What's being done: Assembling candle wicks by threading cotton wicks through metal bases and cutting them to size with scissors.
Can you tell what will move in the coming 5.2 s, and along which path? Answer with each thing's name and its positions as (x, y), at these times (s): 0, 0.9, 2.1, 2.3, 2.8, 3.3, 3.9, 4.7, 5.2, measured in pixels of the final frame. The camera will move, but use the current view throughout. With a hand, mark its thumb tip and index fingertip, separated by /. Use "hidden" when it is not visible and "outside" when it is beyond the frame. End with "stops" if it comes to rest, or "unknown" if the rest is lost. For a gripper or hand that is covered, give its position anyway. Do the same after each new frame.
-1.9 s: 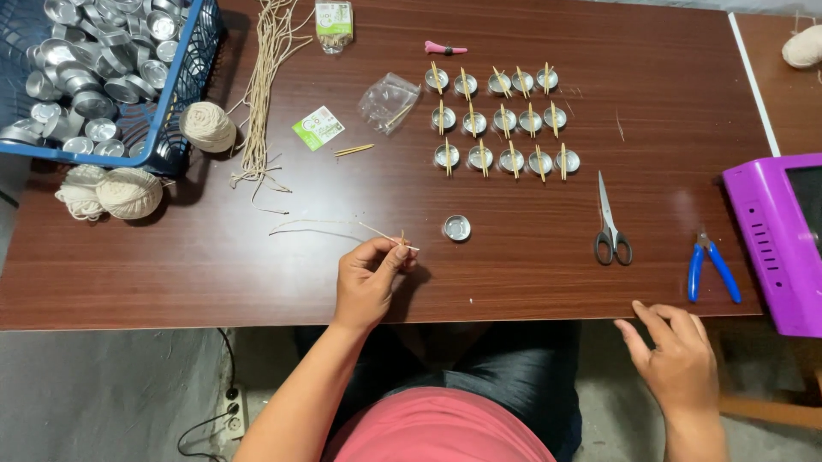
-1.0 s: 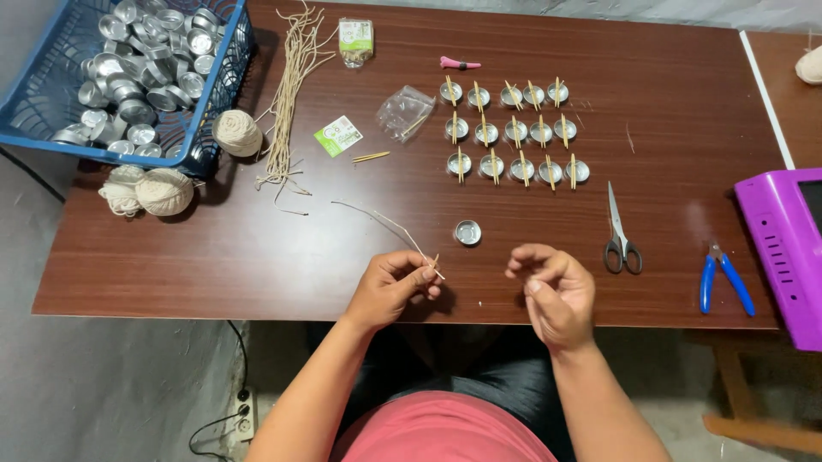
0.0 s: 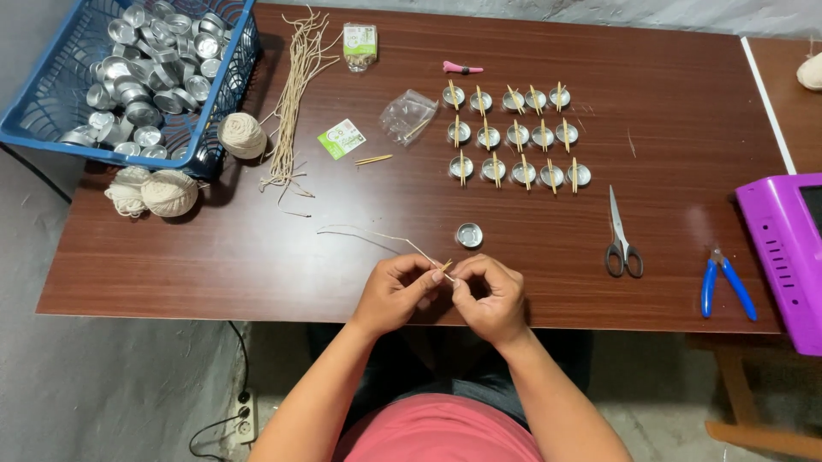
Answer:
long cotton wick string: (392, 237) (420, 247) (409, 246) (410, 245) (411, 245) (393, 242) (397, 244) (409, 238) (391, 233)
pair of wooden toothpicks clamping a wick: (442, 269) (455, 291) (451, 293) (453, 294) (452, 292) (447, 277) (446, 281) (444, 285) (434, 266)
left hand: (442, 273)/(444, 276) (454, 291)/(452, 296) (448, 295)/(444, 302) (453, 296)/(447, 301) (453, 296)/(448, 302) (445, 279)/(445, 285) (443, 285)/(441, 291) (446, 288)/(442, 293) (434, 269)/(434, 274)

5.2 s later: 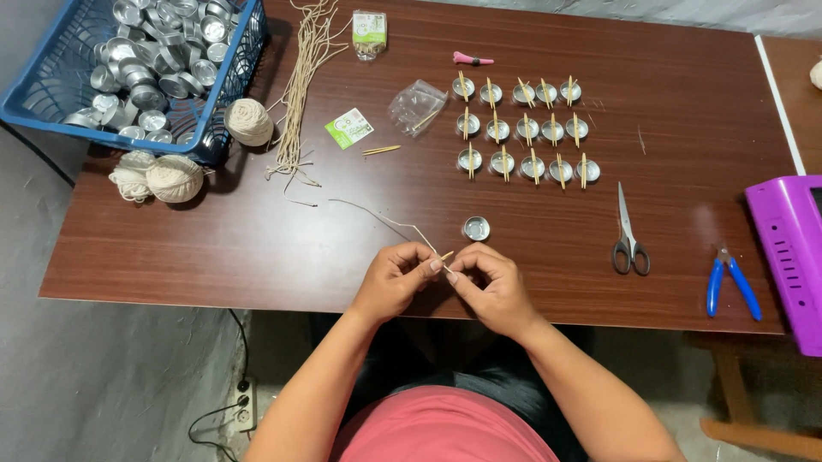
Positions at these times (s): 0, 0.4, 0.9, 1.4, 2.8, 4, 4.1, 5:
black-handled scissors: (627, 237) (627, 237) (627, 237) (627, 237) (630, 240) (576, 297) (555, 307) (506, 307)
long cotton wick string: (399, 225) (400, 228) (403, 229) (404, 231) (391, 234) (412, 223) (422, 222) (427, 226)
pair of wooden toothpicks clamping a wick: (442, 259) (444, 262) (446, 265) (449, 270) (449, 257) (449, 267) (450, 273) (445, 279)
left hand: (441, 262)/(441, 267) (442, 265)/(442, 274) (444, 267)/(444, 275) (451, 273)/(449, 277) (443, 266)/(448, 266) (444, 267)/(443, 275) (445, 272)/(443, 280) (447, 286)/(445, 292)
right hand: (449, 274)/(452, 273) (451, 276)/(448, 267) (454, 275)/(458, 272) (452, 267)/(459, 266) (621, 260)/(632, 242) (586, 326)/(573, 293) (563, 339)/(548, 301) (513, 332)/(499, 309)

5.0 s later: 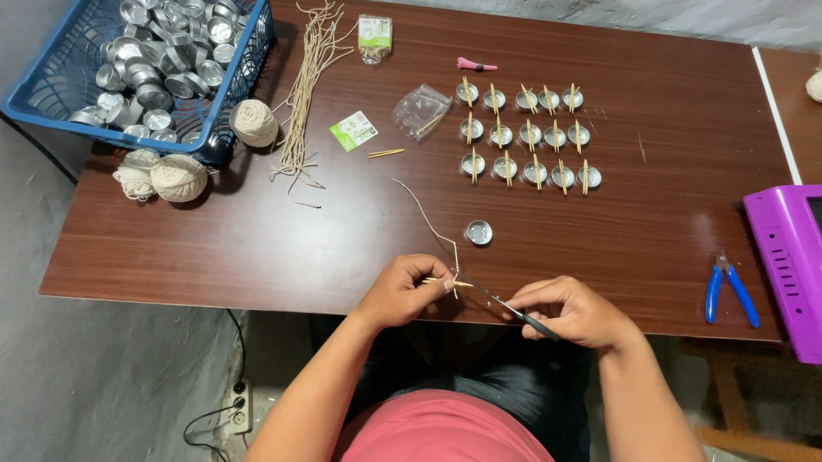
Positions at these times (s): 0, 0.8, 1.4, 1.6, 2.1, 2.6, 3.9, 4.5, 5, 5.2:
black-handled scissors: (510, 309) (583, 254) (641, 260) stops
long cotton wick string: (432, 228) (412, 219) (411, 217) (411, 217) (415, 220) (409, 219) (410, 219) (396, 192) stops
pair of wooden toothpicks clamping a wick: (448, 281) (447, 258) (445, 251) (446, 255) (460, 267) (459, 272) (473, 226) (481, 229) stops
left hand: (450, 288)/(448, 294) (443, 264)/(449, 265) (442, 258)/(450, 260) (444, 259)/(450, 268) (454, 270)/(462, 275) (454, 272)/(461, 281) (462, 279)/(461, 272) (476, 260)/(467, 223) (478, 248)/(474, 217) (477, 251)/(472, 217)
right hand: (516, 335)/(502, 312) (584, 285)/(596, 271) (646, 286)/(646, 275) (645, 277)/(642, 266) (470, 266)/(465, 253) (464, 272)/(461, 269) (494, 224)/(490, 221) (498, 230)/(492, 226) stops

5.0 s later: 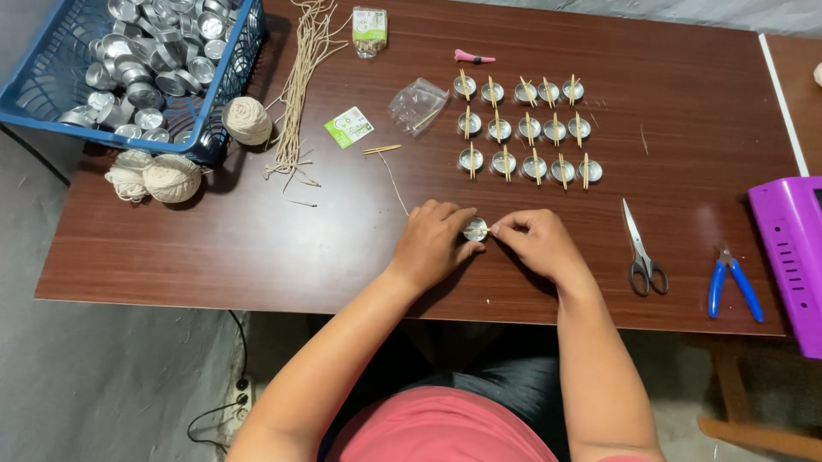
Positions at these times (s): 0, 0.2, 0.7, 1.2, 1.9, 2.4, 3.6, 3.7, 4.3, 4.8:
pair of wooden toothpicks clamping a wick: (478, 231) (478, 231) (475, 234) (477, 233) (474, 228) (474, 230) (474, 230) (470, 226) (470, 229) (478, 210)
small round metal tealight cup: (475, 230) (474, 231) (472, 233) (474, 231) (474, 230) (474, 230) (470, 227) (465, 225) (468, 225) (473, 207)
left hand: (478, 245)/(474, 213) (477, 248)/(472, 214) (468, 247)/(463, 222) (463, 243)/(462, 232) (456, 237)/(459, 231) (462, 240)/(458, 229) (472, 245)/(468, 202) (470, 241)/(463, 200) (466, 250)/(456, 200) (466, 242)/(458, 195)
right hand: (497, 229)/(490, 229) (496, 228)/(490, 226) (496, 233)/(492, 224) (493, 236)/(487, 223) (491, 234)/(488, 225) (491, 234)/(489, 222) (496, 239)/(493, 211) (501, 233)/(499, 211) (478, 240)/(485, 230) (489, 220)/(491, 204)

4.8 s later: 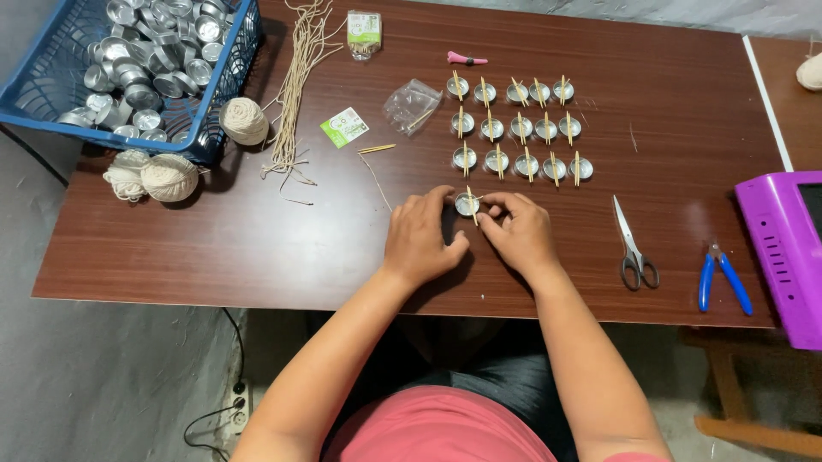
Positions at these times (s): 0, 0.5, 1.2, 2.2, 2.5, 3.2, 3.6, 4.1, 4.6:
pair of wooden toothpicks clamping a wick: (471, 207) (471, 205) (474, 206) (470, 211) (471, 212) (477, 222) stops
left hand: (460, 238)/(451, 192) (471, 238)/(456, 180) (467, 218)/(468, 210) (466, 221)/(469, 217) (465, 222)/(468, 216) (470, 228)/(479, 224) stops
right hand: (483, 217)/(484, 201) (485, 202)/(479, 190) (486, 211)/(484, 208) (475, 218)/(473, 217) (475, 218)/(475, 217) (482, 217)/(474, 213) (482, 217)/(471, 224) (481, 223)/(479, 222) (480, 224)/(479, 225)

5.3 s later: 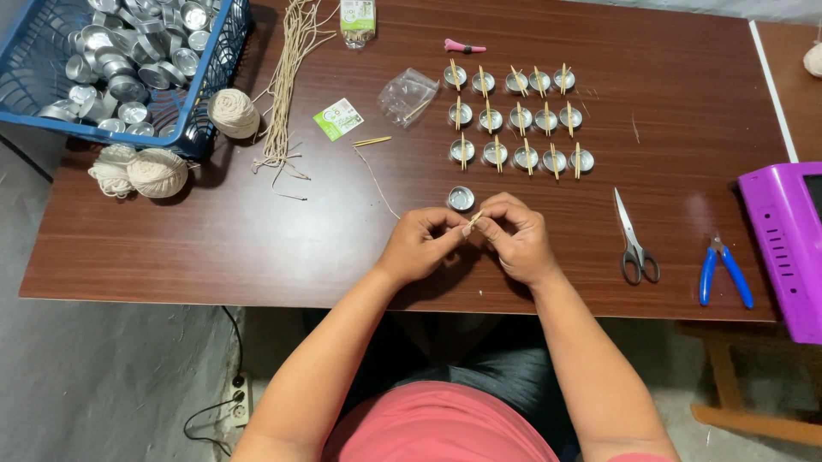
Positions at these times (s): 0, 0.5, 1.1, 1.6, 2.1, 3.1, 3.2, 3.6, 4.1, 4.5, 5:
pair of wooden toothpicks clamping a wick: (473, 222) (475, 223) (468, 213) (465, 203) (462, 199) stops
left hand: (468, 233)/(472, 232) (472, 236)/(474, 235) (466, 222)/(468, 217) (462, 215)/(464, 207) (460, 212)/(462, 206) (459, 213)/(462, 211) (459, 211)/(462, 211) (454, 211)/(455, 205) (449, 210)/(450, 208) (450, 218)/(445, 209) (449, 220)/(443, 209)
right hand: (475, 218)/(478, 222) (476, 219)/(476, 222) (483, 208)/(481, 206) (459, 224)/(456, 228) (460, 218)/(455, 225) (461, 223)/(464, 226) (463, 223)/(463, 227) (472, 217)/(469, 218) (468, 216)/(468, 220) (467, 218)/(469, 223) (463, 221)/(471, 230)

